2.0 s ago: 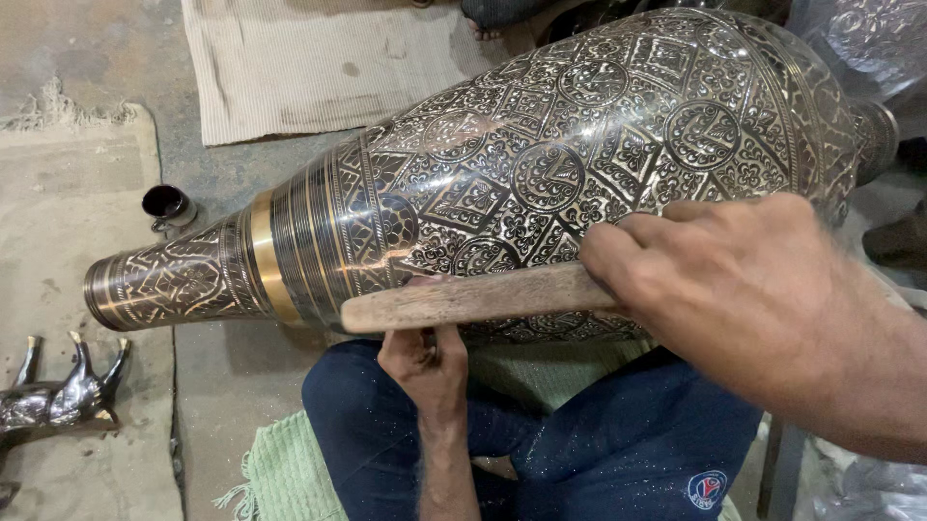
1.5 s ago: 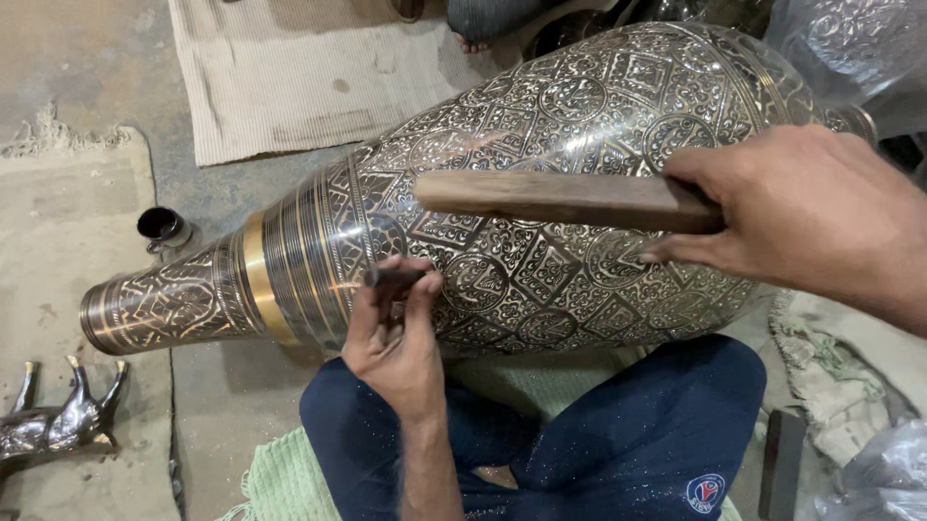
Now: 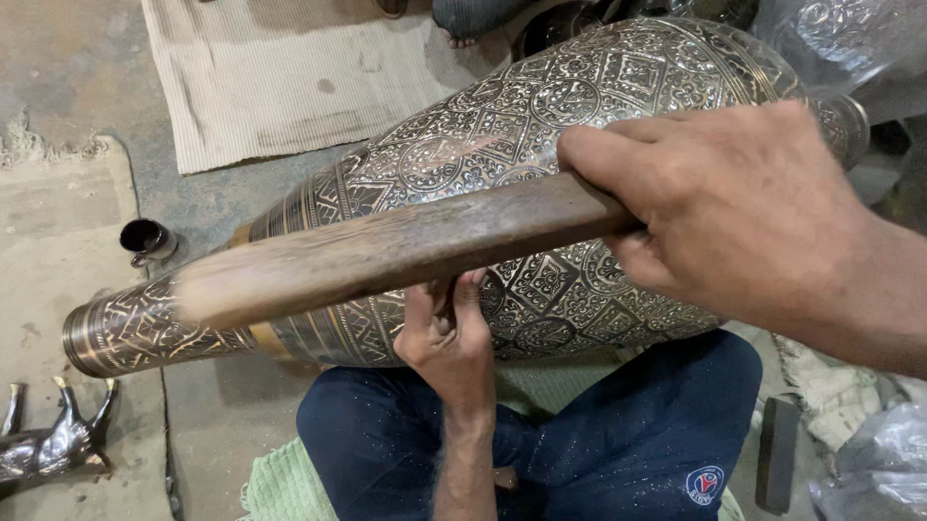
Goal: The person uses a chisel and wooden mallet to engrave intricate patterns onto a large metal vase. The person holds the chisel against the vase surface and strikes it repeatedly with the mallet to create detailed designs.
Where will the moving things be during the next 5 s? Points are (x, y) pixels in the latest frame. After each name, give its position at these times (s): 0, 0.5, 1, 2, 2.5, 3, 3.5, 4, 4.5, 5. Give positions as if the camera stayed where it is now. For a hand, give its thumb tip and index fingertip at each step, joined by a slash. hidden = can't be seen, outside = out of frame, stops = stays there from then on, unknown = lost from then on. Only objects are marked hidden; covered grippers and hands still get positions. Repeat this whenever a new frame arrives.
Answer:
wooden mallet stick: (449, 239) (480, 245) (518, 237) (512, 234) (552, 247) (536, 221) (552, 265) (576, 273) (667, 233) (694, 200)
small metal chisel: (442, 300) (447, 300) (456, 294) (463, 291) (469, 290) (481, 279) (472, 304) (475, 305) (347, 213) (480, 155)
left hand: (466, 267)/(449, 253) (468, 270)/(451, 258) (476, 267)/(466, 253) (492, 267)/(490, 257) (495, 268)/(498, 259) (502, 276)/(504, 263) (499, 277)/(503, 272) (501, 283)/(504, 277) (380, 225)/(363, 200) (490, 183)/(467, 127)
right hand: (614, 207)/(602, 160) (625, 208)/(608, 170) (636, 199)/(641, 184) (634, 286)/(666, 246) (652, 296)/(682, 246) (621, 312)/(663, 257) (622, 325)/(677, 264) (670, 327)/(718, 285) (713, 304)/(748, 257) (782, 247)/(776, 213)

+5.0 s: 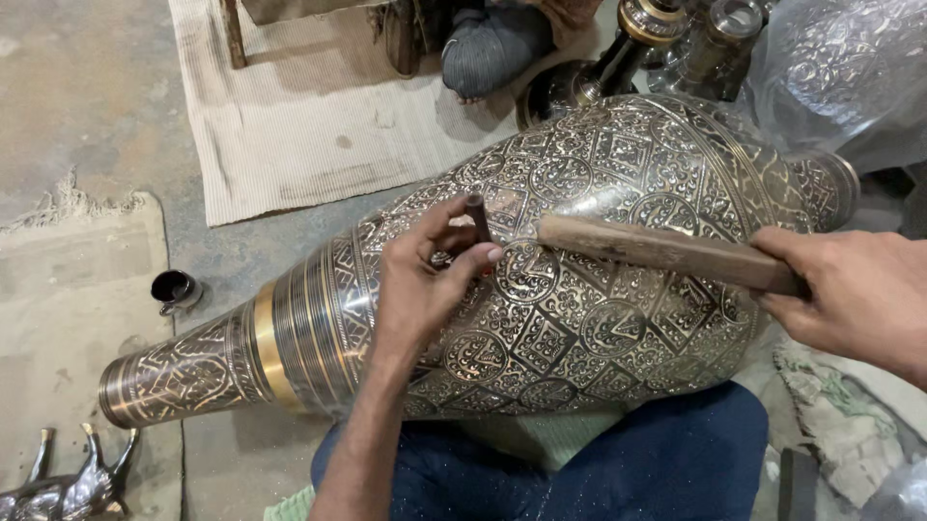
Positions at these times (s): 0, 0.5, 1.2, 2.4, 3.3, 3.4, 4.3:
wooden mallet stick: (688, 256) (630, 193) (533, 190) (516, 183) (511, 223) (485, 183) (475, 231)
small metal chisel: (479, 224) (475, 235) (471, 246) (476, 250) (477, 273) (475, 261) (472, 281)
left hand: (489, 250)/(468, 199) (486, 258)/(464, 213) (481, 262)/(472, 232) (485, 268)/(481, 244) (484, 278)/(489, 267) (481, 278)/(486, 260) (489, 282)/(483, 264)
right hand: (775, 304)/(767, 270) (724, 213)/(720, 194) (655, 165)/(651, 159) (642, 184)/(613, 157) (616, 192)/(605, 179) (618, 202)/(595, 185) (612, 197)/(593, 177)

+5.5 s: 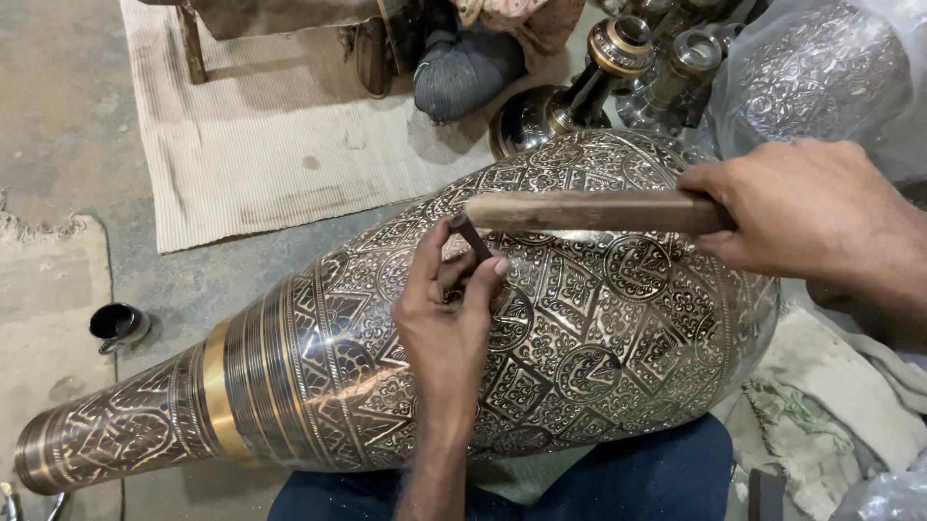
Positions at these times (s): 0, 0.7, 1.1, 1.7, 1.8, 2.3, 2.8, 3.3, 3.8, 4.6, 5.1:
wooden mallet stick: (616, 211) (595, 198) (529, 166) (514, 207) (469, 185) (516, 137) (558, 203) (541, 149) (539, 210) (567, 184) (580, 235)
small metal chisel: (474, 240) (475, 252) (468, 252) (470, 263) (472, 262) (484, 261) (493, 259) (496, 260) (502, 264) (519, 269) (525, 273)
left hand: (489, 270)/(451, 225) (489, 269)/(453, 229) (482, 266)/(452, 233) (491, 274)/(455, 243) (493, 276)/(457, 242) (499, 280)/(475, 247) (502, 276)/(485, 245) (506, 281)/(488, 249) (505, 287)/(492, 255) (522, 288)/(512, 256) (522, 290)/(521, 262)
right hand: (709, 235)/(700, 203) (691, 190)/(678, 165) (668, 168)/(651, 134) (635, 180)/(609, 160) (617, 191)/(583, 159) (659, 179)/(636, 150) (687, 207)/(669, 181) (657, 208)/(640, 165) (669, 220)/(644, 201) (660, 252)/(639, 213) (691, 255)/(677, 230)

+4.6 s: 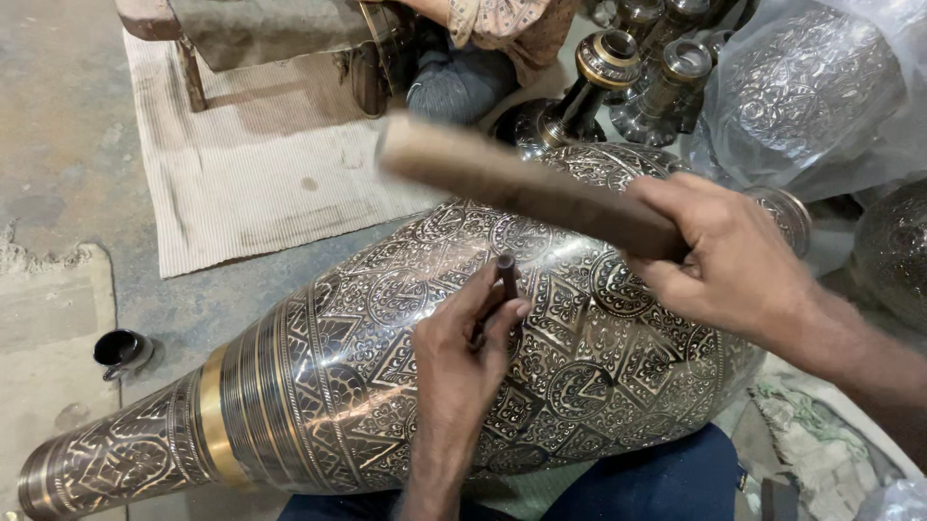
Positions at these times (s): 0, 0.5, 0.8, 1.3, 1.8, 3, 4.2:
wooden mallet stick: (553, 197) (570, 246) (574, 200) (575, 255) (601, 204) (827, 123) (645, 158)
small metal chisel: (510, 282) (516, 286) (516, 287) (523, 291) (525, 293) (570, 238) (562, 248)
left hand: (514, 302)/(503, 270) (514, 304)/(512, 275) (518, 307)/(511, 279) (516, 313)/(520, 282) (524, 317)/(523, 290) (582, 261)/(552, 209) (569, 269)/(552, 232)
right hand: (648, 260)/(625, 222) (681, 262)/(665, 237) (661, 277)/(656, 256) (693, 283)/(678, 261) (665, 287)/(669, 256) (715, 280)/(712, 246) (739, 228)/(693, 135)

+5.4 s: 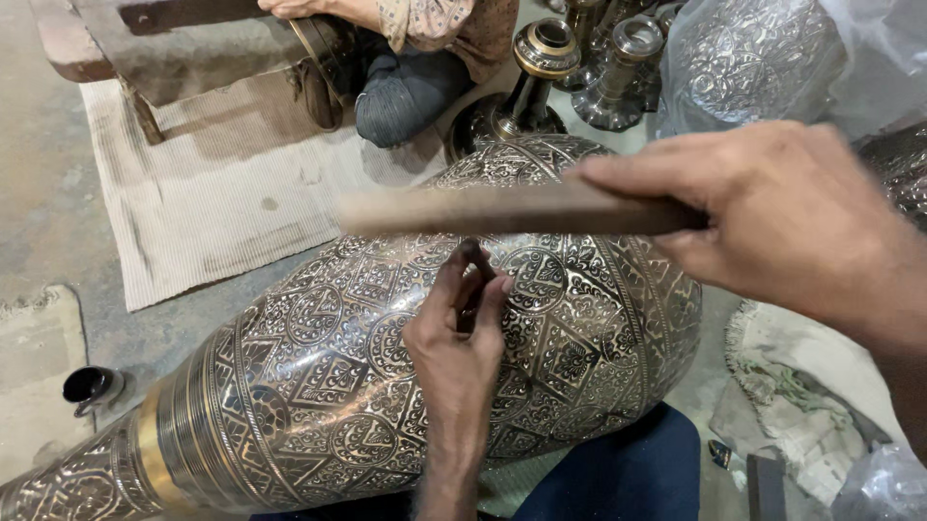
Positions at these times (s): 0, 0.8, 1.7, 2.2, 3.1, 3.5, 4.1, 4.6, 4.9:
wooden mallet stick: (550, 210) (546, 244) (537, 237) (787, 108) (668, 84) (617, 183) (665, 111) (724, 75) (635, 190)
small metal chisel: (478, 265) (481, 291) (468, 294) (544, 217) (550, 224) (552, 223) (551, 226) stops
left hand: (492, 279)/(480, 262) (498, 289)/(489, 278) (488, 290)/(481, 277) (554, 244)/(527, 191) (550, 254)/(538, 203) (553, 256)/(543, 211) (556, 251)/(541, 203) (547, 255)/(544, 206) (549, 256)/(547, 209)
right hand: (661, 224)/(602, 181) (649, 265)/(586, 207) (649, 248)/(596, 190) (662, 211)/(679, 181) (702, 205)/(688, 179) (737, 213)/(703, 205) (752, 199)/(747, 169) (712, 184)/(713, 166) (736, 215)/(725, 189)

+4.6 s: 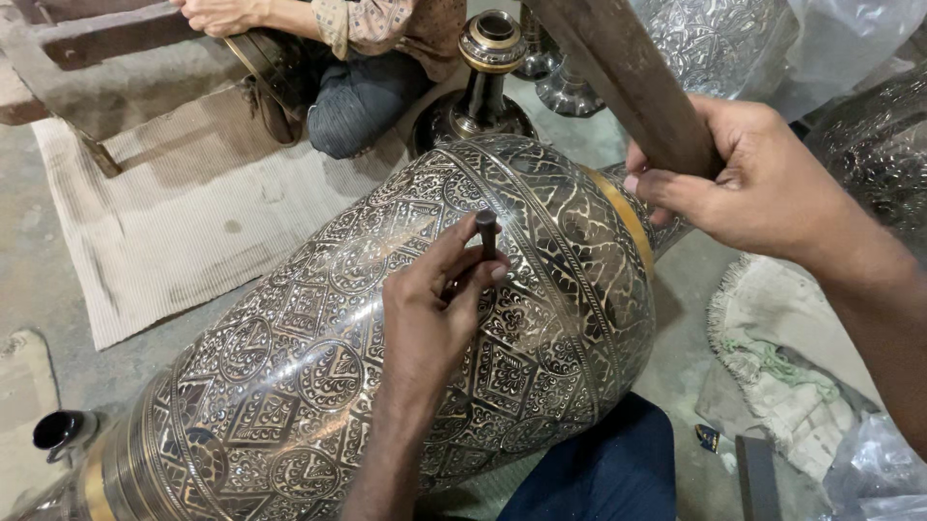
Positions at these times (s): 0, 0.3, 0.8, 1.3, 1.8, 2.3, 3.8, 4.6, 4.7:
wooden mallet stick: (623, 72) (564, 193) (559, 131) (545, 191) (555, 225) (726, 268) (562, 192) (549, 191) (550, 194)
small metal chisel: (488, 239) (490, 243) (490, 245) (496, 251) (502, 263) (341, 282) (443, 254) (448, 257) (448, 262)
left hand: (485, 267)/(476, 219) (486, 269)/(479, 222) (494, 273)/(486, 222) (497, 279)/(493, 243) (501, 286)/(497, 248) (366, 303)/(355, 270) (446, 287)/(433, 232) (449, 295)/(443, 248) (447, 293)/(442, 246)
right hand: (628, 184)/(628, 164) (664, 210)/(650, 185) (635, 231)/(628, 212) (656, 236)/(629, 196) (654, 252)/(643, 220) (676, 341)/(688, 332) (656, 245)/(641, 203) (639, 228)/(612, 184) (658, 235)/(630, 198)

